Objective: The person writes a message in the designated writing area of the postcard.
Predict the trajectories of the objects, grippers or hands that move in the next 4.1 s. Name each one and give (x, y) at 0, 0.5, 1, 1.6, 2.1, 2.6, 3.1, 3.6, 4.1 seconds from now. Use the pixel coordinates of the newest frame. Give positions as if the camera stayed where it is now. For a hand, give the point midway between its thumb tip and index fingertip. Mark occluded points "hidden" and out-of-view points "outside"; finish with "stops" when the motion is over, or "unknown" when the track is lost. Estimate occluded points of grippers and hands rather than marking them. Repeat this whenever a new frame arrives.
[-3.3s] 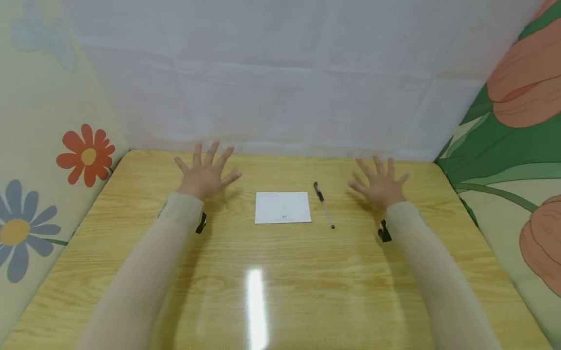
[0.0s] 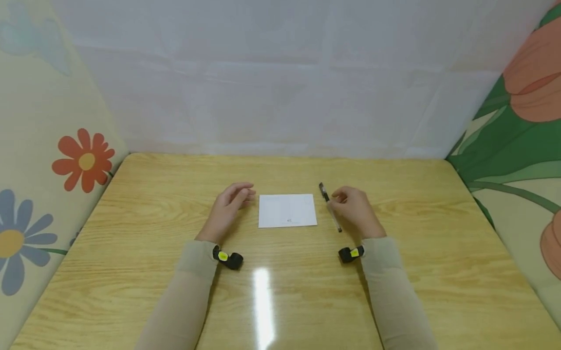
clear pen with black grip: (330, 207) (330, 207) (332, 206) (334, 204) (333, 204) (327, 205) (318, 206) (312, 207) (307, 211)
pen cap with black clip: (322, 189) (323, 188) (322, 187) (320, 189) (319, 189) (310, 189) (299, 191) (293, 192) (286, 198)
left hand: (233, 187) (234, 188) (235, 189) (233, 189) (232, 188) (233, 186) (240, 187) (248, 190) (256, 195)
right hand: (311, 199) (310, 201) (311, 202) (313, 203) (311, 202) (304, 201) (297, 203) (291, 205) (287, 208)

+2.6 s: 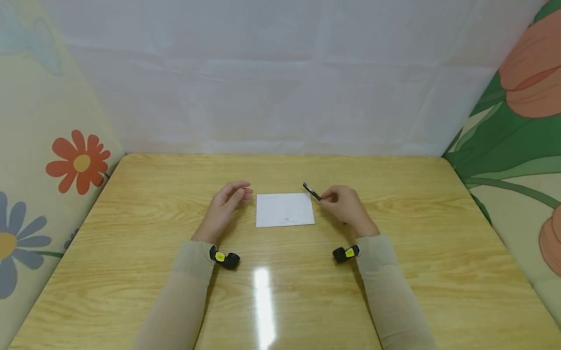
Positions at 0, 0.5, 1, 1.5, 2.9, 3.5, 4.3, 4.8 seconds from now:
clear pen with black grip: (324, 203) (315, 205) (310, 206) (305, 210) (298, 214) (296, 205) (294, 192) (298, 193)
pen cap with black clip: (308, 188) (297, 190) (290, 191) (284, 197) (276, 204) (273, 199) (271, 194) (274, 194)
left hand: (230, 186) (237, 187) (245, 190) (253, 194) (254, 198) (249, 194) stops
right hand: (302, 200) (294, 202) (289, 204) (284, 207) (278, 210) (281, 205) (284, 191) (280, 192)

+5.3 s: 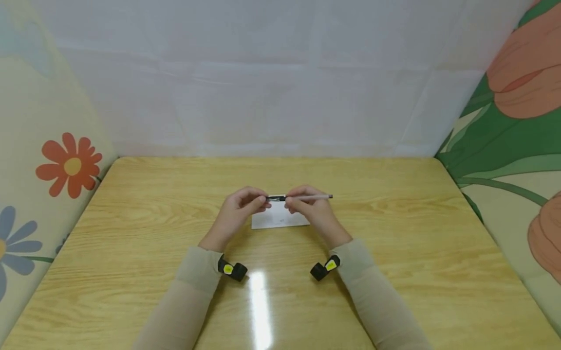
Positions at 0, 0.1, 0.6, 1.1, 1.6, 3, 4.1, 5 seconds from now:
clear pen with black grip: (298, 197) (298, 198) (297, 199) (298, 198) (296, 200) (296, 205) (327, 190) (328, 190)
pen cap with black clip: (274, 198) (274, 199) (274, 199) (274, 200) (273, 203) (271, 209) (251, 199) (238, 186)
left hand: (250, 196) (250, 196) (251, 199) (252, 201) (249, 202) (249, 209) (228, 201) (217, 190)
right hand: (269, 197) (269, 197) (268, 198) (266, 199) (266, 200) (265, 206) (297, 188) (296, 189)

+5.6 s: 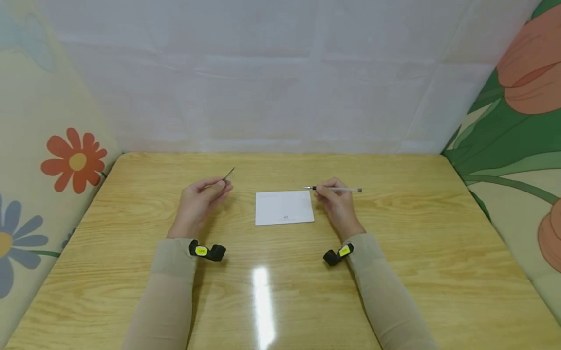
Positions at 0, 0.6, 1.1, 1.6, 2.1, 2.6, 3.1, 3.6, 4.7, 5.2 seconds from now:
pen cap with black clip: (229, 175) (221, 175) (212, 180) (208, 184) (210, 187) (211, 188) (211, 188) (209, 187) hidden hidden
left hand: (209, 181) (200, 179) (192, 184) (188, 187) (190, 189) (191, 190) (190, 191) (189, 191) (209, 186) (218, 187)

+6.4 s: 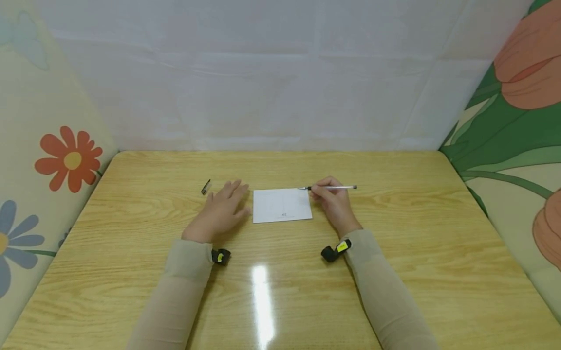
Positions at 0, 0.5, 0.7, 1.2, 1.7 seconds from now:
right hand: (296, 186) (296, 186) (296, 187) (294, 187) (284, 187)

